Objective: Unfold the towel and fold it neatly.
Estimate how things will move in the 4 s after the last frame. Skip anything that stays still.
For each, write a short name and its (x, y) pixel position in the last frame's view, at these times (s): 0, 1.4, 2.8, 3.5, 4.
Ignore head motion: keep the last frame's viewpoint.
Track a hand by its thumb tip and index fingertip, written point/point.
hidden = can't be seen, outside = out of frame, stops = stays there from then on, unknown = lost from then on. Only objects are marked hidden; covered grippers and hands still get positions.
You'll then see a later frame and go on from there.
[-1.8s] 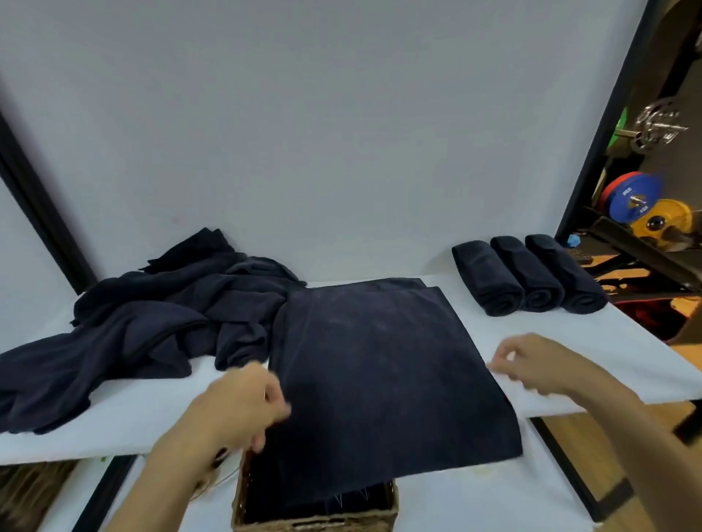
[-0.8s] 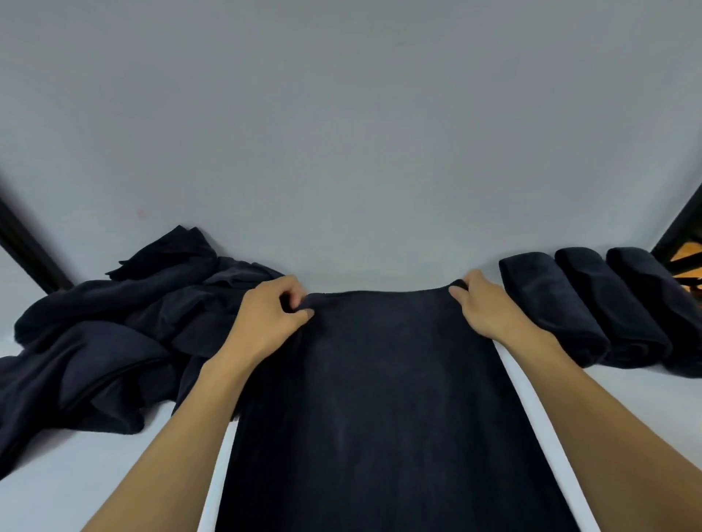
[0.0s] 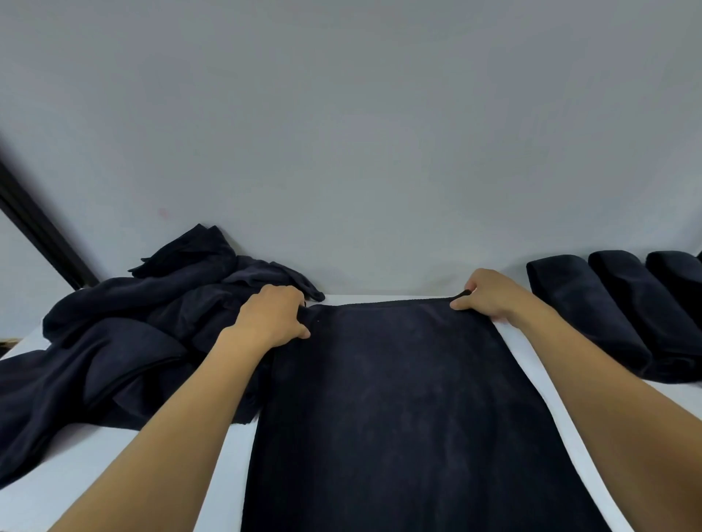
dark navy towel: (406, 415) (420, 406) (406, 466) (398, 353) (426, 436)
left hand: (309, 331)/(301, 306) (357, 306)/(367, 296) (259, 463)/(270, 462) (370, 440)/(376, 379) (413, 465)/(394, 455)
right hand: (458, 308)/(480, 299) (502, 291)/(507, 289) (642, 520)/(621, 514) (442, 374)/(439, 341) (490, 429)/(468, 406)

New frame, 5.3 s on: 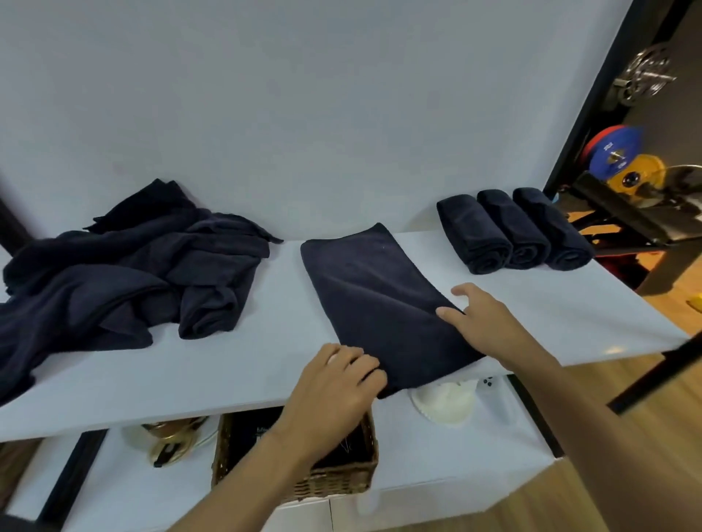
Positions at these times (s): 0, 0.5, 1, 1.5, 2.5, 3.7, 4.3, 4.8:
dark navy towel: (384, 307) (372, 313) (366, 307) (366, 305) (362, 283) (358, 249) (351, 233) (373, 223)
left hand: (367, 404)/(381, 383) (337, 386)/(349, 370) (328, 327)/(326, 318) (344, 374)/(327, 350) (346, 322)/(338, 303) (343, 265)/(333, 253) (341, 235)/(334, 229) (367, 213)/(343, 201)
right hand: (438, 308)/(450, 288) (426, 388)/(410, 364) (407, 326)/(405, 315) (400, 351)/(389, 343) (384, 294)/(380, 291) (366, 248)/(365, 242) (358, 222)/(353, 222) (370, 230)/(380, 213)

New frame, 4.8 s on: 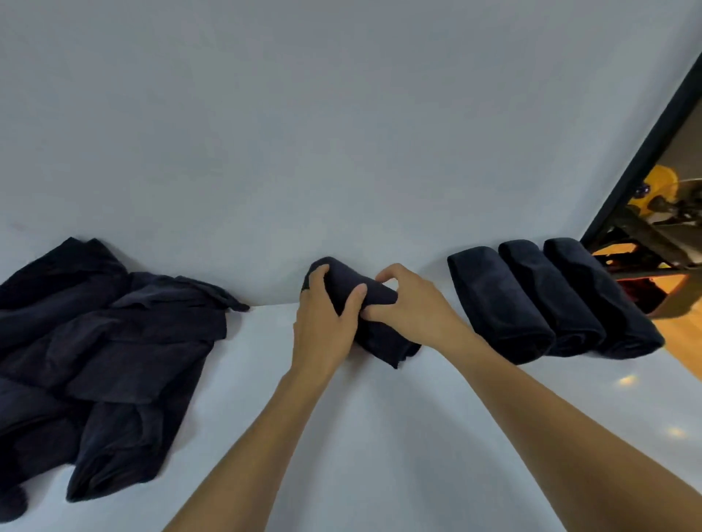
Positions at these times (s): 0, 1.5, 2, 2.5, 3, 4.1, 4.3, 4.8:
dark navy towel: (364, 307) (467, 347) stops
dark navy towel with white logo: (143, 367) (182, 359) (101, 321) (247, 150) hidden hidden hidden hidden
left hand: (357, 285)/(326, 263) (178, 292)/(159, 281) (136, 150)/(108, 162) outside/(26, 17) unknown
right hand: (361, 308)/(375, 280) (227, 305)/(224, 301) (184, 108)/(174, 118) outside (493, 222)/(474, 136) unknown

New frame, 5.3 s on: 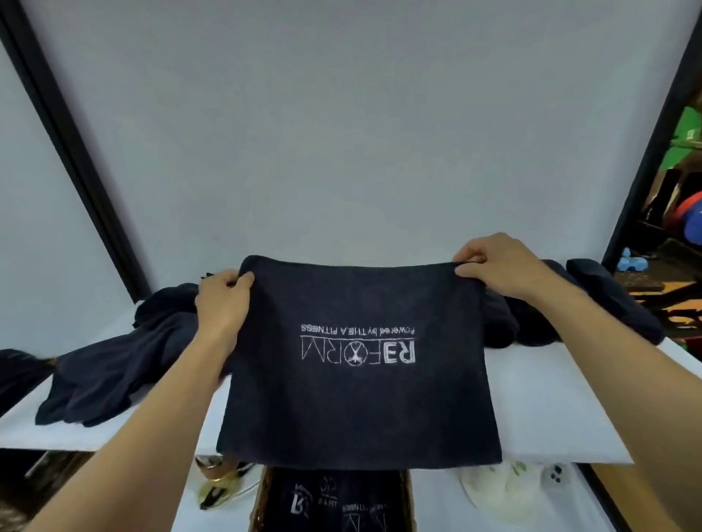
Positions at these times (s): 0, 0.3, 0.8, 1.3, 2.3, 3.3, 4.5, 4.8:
dark navy towel with white logo: (360, 362) (360, 362) (352, 360) (372, 399) (376, 410) (378, 249) (357, 203) (337, 194)
left hand: (247, 270)/(252, 288) (290, 273)/(281, 269) (275, 392)/(254, 372) (246, 436)/(238, 456) (252, 407)/(253, 435) (261, 146)/(265, 131) (227, 96)/(221, 91) (182, 167)/(160, 156)
right hand: (456, 271)/(451, 268) (427, 268)/(424, 254) (434, 382)/(453, 367) (524, 466)/(543, 488) (473, 513)/(477, 509) (479, 113)/(470, 107) (474, 85)/(474, 82) (504, 124)/(503, 117)

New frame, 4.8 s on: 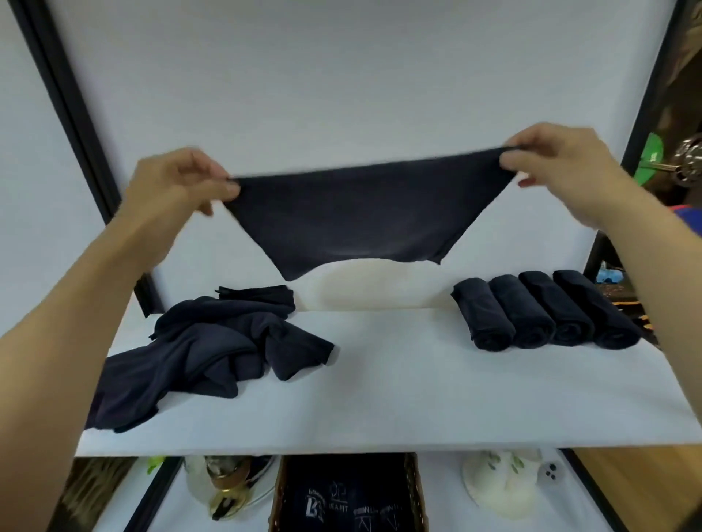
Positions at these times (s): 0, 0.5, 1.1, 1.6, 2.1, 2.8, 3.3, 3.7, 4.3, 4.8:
dark navy towel with white logo: (367, 214) (361, 418) (363, 368) (369, 370) (421, 403) (411, 384) (406, 399) (402, 384) (396, 387) (395, 381)
left hand: (237, 191)/(223, 183) (229, 479)/(224, 473) (288, 322)/(287, 318) (310, 320)/(313, 315) (347, 316)/(343, 313) (398, 497)/(429, 451) (364, 454)/(379, 436) (367, 428)/(364, 434) (368, 418)/(350, 412) (373, 448)/(372, 417)
right hand: (503, 158)/(502, 152) (515, 443)/(510, 448) (435, 325)/(436, 322) (412, 349)/(423, 345) (460, 389)/(465, 396) (463, 399)/(467, 384) (423, 470)/(426, 413) (451, 443)/(435, 428) (432, 461)/(431, 433) (428, 416)/(423, 416)

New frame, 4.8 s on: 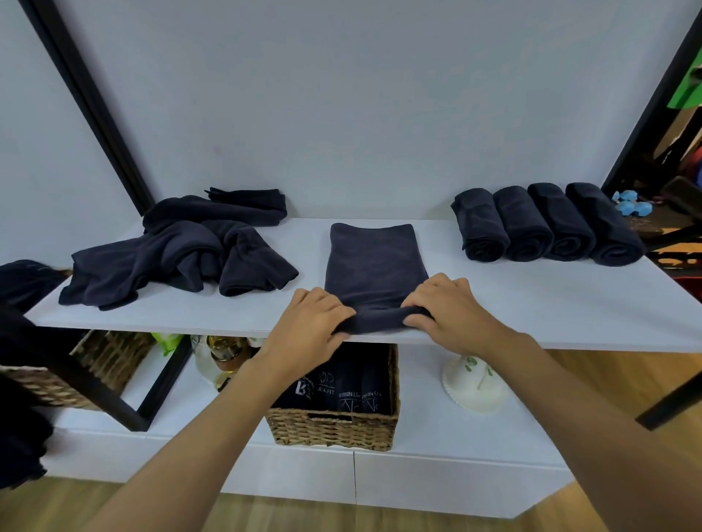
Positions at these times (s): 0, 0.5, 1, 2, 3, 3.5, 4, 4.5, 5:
dark navy towel with white logo: (375, 280) (386, 266) (377, 245) (360, 212) (364, 187) (436, 212) (434, 225) (423, 202) (423, 202)
dark navy towel with white logo: (252, 261) (252, 261) (252, 261) (252, 261) (252, 261) (252, 261) (252, 261) (235, 248) (266, 238)
left hand: (348, 337)/(350, 311) (350, 285)/(352, 286) (350, 268)/(352, 271) (361, 241)/(352, 231) (361, 202)/(344, 199) (438, 199)/(433, 200) (428, 220)/(430, 231) (255, 267)/(243, 277) (252, 104)/(247, 85)
right hand: (403, 312)/(400, 313) (406, 311)/(404, 294) (405, 265)/(405, 263) (378, 239)/(379, 237) (370, 228)/(370, 210) (440, 206)/(448, 200) (436, 203)/(437, 192) (271, 287)/(272, 267) (225, 74)/(224, 90)

